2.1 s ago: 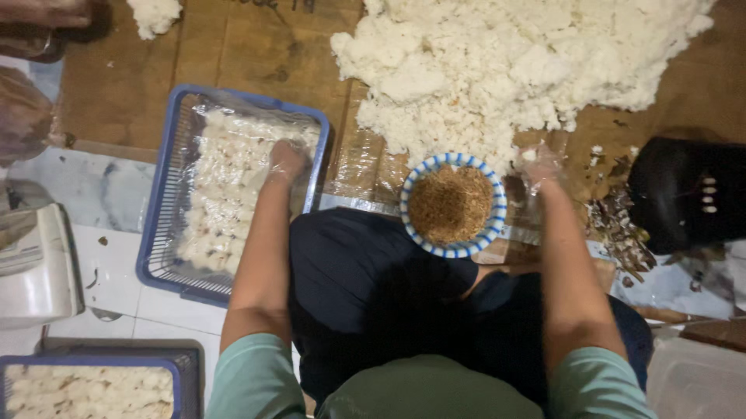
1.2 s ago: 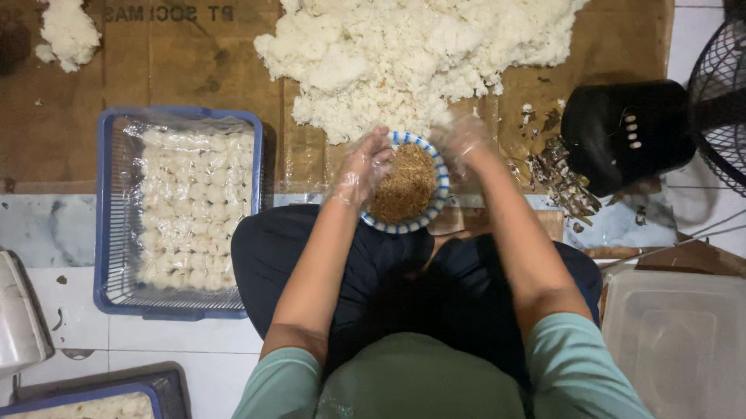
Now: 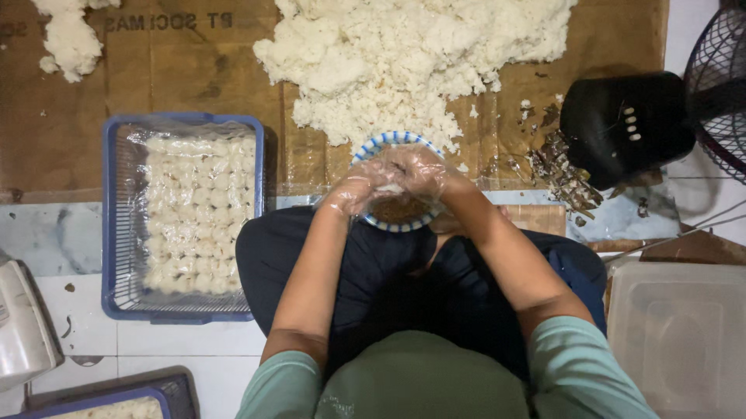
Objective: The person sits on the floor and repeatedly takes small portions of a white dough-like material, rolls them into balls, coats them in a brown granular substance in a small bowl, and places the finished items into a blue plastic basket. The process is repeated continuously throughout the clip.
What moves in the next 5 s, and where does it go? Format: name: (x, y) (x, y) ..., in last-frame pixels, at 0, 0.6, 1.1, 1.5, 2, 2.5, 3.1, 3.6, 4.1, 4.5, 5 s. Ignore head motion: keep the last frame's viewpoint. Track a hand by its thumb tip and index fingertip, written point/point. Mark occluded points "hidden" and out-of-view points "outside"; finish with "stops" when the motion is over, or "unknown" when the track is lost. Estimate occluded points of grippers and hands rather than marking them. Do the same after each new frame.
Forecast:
white sticky rice ball: (390, 187) (393, 167) (374, 157) (376, 165) (384, 156) hidden hidden hidden (389, 146) hidden hidden
left hand: (392, 173)/(398, 167) (394, 160)/(394, 151) (368, 153)/(373, 140) (359, 154)/(374, 146) (387, 155)/(389, 138) (383, 147)/(390, 146) (361, 142)/(385, 150) (378, 134)/(385, 140) (371, 120)/(394, 138) (390, 130)/(394, 127) (375, 120)/(390, 124)
right hand: (389, 173)/(381, 164) (403, 149)/(391, 144) (408, 198)/(406, 188) (404, 171)/(405, 165) (402, 155)/(402, 155) (391, 168)/(388, 159) (383, 139)/(372, 146) (387, 173)/(381, 153) (414, 143)/(405, 127) (393, 151)/(384, 137) (377, 140)/(380, 143)

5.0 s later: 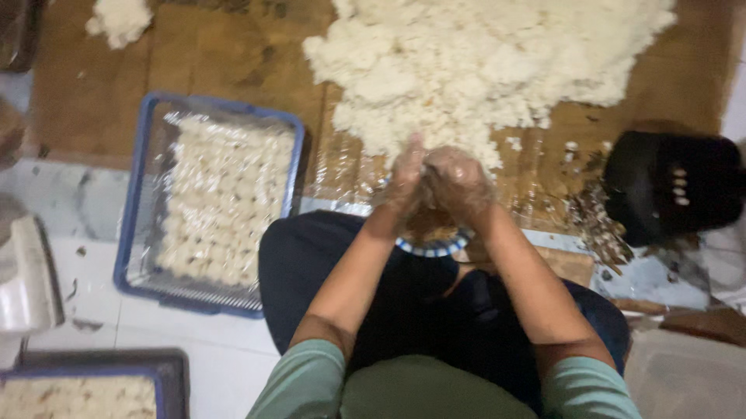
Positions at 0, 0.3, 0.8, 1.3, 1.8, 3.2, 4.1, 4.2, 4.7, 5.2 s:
white sticky rice ball: hidden hidden hidden hidden hidden (411, 190) (399, 183) (410, 185) (424, 182) hidden
left hand: (421, 143)/(435, 148) (351, 132)/(352, 136) (274, 167)/(271, 162) (283, 159)/(278, 163) (402, 158)/(405, 148) (411, 156)/(435, 162) (400, 176)/(403, 166) (406, 177)/(416, 166) (407, 164)/(423, 163) (395, 154)/(430, 169)
right hand: (427, 170)/(429, 174) (430, 151)/(420, 148) (505, 89)/(510, 69) (494, 151)/(508, 139) (492, 134)/(502, 129) (417, 200)/(414, 182) (427, 207)/(429, 211) (430, 201)/(433, 197) (456, 187)/(441, 174) (413, 196)/(411, 189)

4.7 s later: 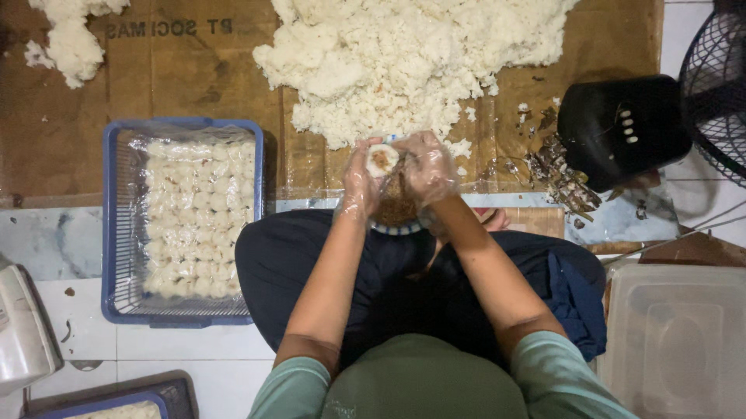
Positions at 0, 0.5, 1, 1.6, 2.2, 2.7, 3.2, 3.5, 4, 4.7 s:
left hand: (361, 145)/(377, 141) (351, 139)/(387, 148) (358, 142)/(380, 152) (382, 145)/(384, 144) (365, 129)/(387, 147) (351, 130)/(376, 147) (340, 136)/(354, 138) (311, 149)/(316, 150) (247, 196)/(243, 201) (348, 136)/(347, 131)
right hand: (407, 156)/(390, 146) (369, 172)/(367, 165) (382, 137)/(377, 144) (386, 165)/(382, 156) (386, 158)/(378, 145) (394, 151)/(386, 141) (342, 175)/(335, 163) (338, 174)/(339, 174) (441, 170)/(455, 140) (467, 121)/(476, 96)

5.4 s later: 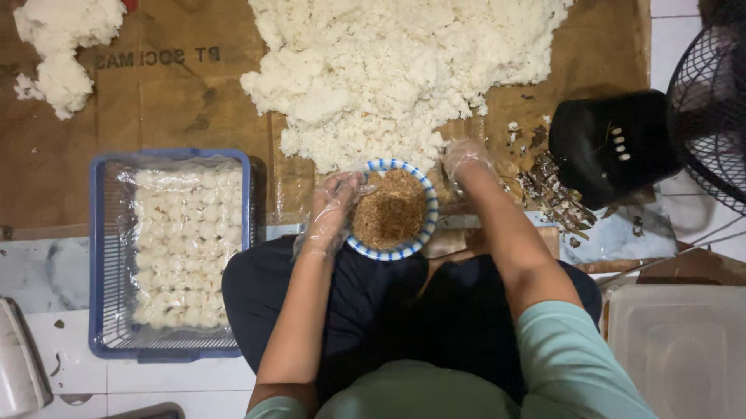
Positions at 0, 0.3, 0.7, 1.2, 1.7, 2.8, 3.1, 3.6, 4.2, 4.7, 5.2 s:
white sticky rice ball: hidden hidden (350, 191) (354, 193) (369, 192) (355, 195) (370, 196) (383, 191) (364, 194) (361, 186) (358, 179)
left hand: (353, 181)/(357, 176) (346, 186)/(351, 182) (338, 166)/(356, 161) (343, 171)/(352, 172) (357, 177)/(373, 166) (340, 188)/(353, 178) (354, 185)/(375, 175) (376, 181)/(379, 166) (349, 173)/(359, 176) (350, 169)/(355, 184) (348, 164)/(351, 158)
right hand: (447, 157)/(456, 153) (425, 149)/(423, 145) (354, 191)/(347, 184) (372, 217)/(374, 203) (385, 191)/(384, 189) (406, 206)/(406, 204) (381, 199)/(381, 194) (399, 190)/(398, 179) (370, 192)/(368, 182) (353, 206)/(356, 196) (365, 188)/(354, 163)

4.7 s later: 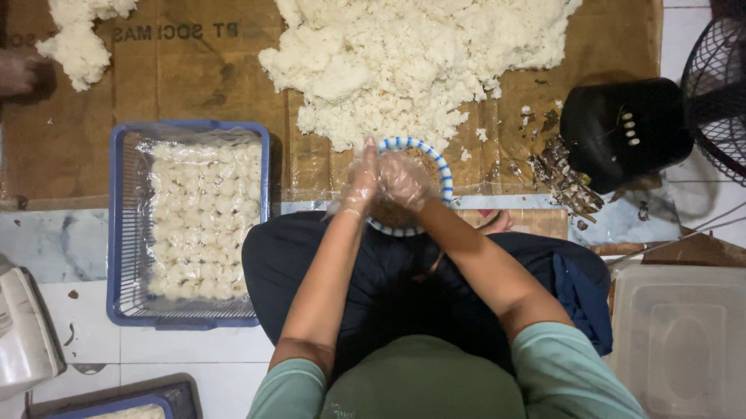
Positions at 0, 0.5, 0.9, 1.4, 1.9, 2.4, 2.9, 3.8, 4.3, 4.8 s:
white sticky rice ball: hidden hidden hidden hidden hidden hidden hidden hidden (385, 174) (401, 172)
left hand: (370, 142)/(373, 159) (367, 139)/(369, 135) (385, 138)/(392, 142) (382, 136)/(395, 147) (280, 146)/(280, 145) (237, 210)/(241, 212) (260, 145)/(253, 142) (366, 141)/(398, 141) (377, 163)/(381, 155) (389, 157)/(402, 151)
right hand: (374, 176)/(377, 168) (389, 157)/(379, 132) (400, 157)/(395, 145) (392, 152)/(388, 150) (435, 134)/(437, 116) (442, 143)/(445, 130) (437, 161)/(436, 150) (379, 173)/(375, 163) (477, 144)/(477, 154) (415, 162)/(413, 154)

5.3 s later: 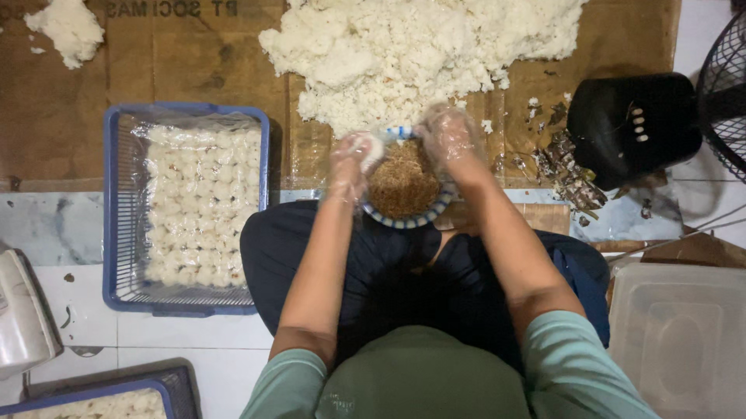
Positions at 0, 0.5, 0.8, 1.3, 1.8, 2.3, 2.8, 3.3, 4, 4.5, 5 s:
white sticky rice ball: (369, 149) (368, 158) (395, 169) (397, 157) (378, 158) (393, 166) (400, 161) (395, 149) (387, 131) hidden hidden
left hand: (368, 145)/(366, 134) (357, 149)/(365, 136) (393, 150)/(399, 138) (378, 140)/(393, 139) (362, 142)/(375, 136) (375, 148)/(392, 141) (386, 153)/(392, 137) (381, 136)/(400, 144) (373, 120)/(393, 125) (395, 135)/(398, 134) (392, 124)/(407, 136)
right hand: (420, 129)/(419, 129) (415, 161)/(416, 160) (406, 158)/(403, 155) (432, 155)/(414, 144) (430, 184)/(423, 178) (437, 156)/(437, 153) (419, 153)/(416, 159) (392, 173)/(392, 141) (392, 137)/(388, 113) (394, 156)/(385, 142) (404, 151)/(395, 137)

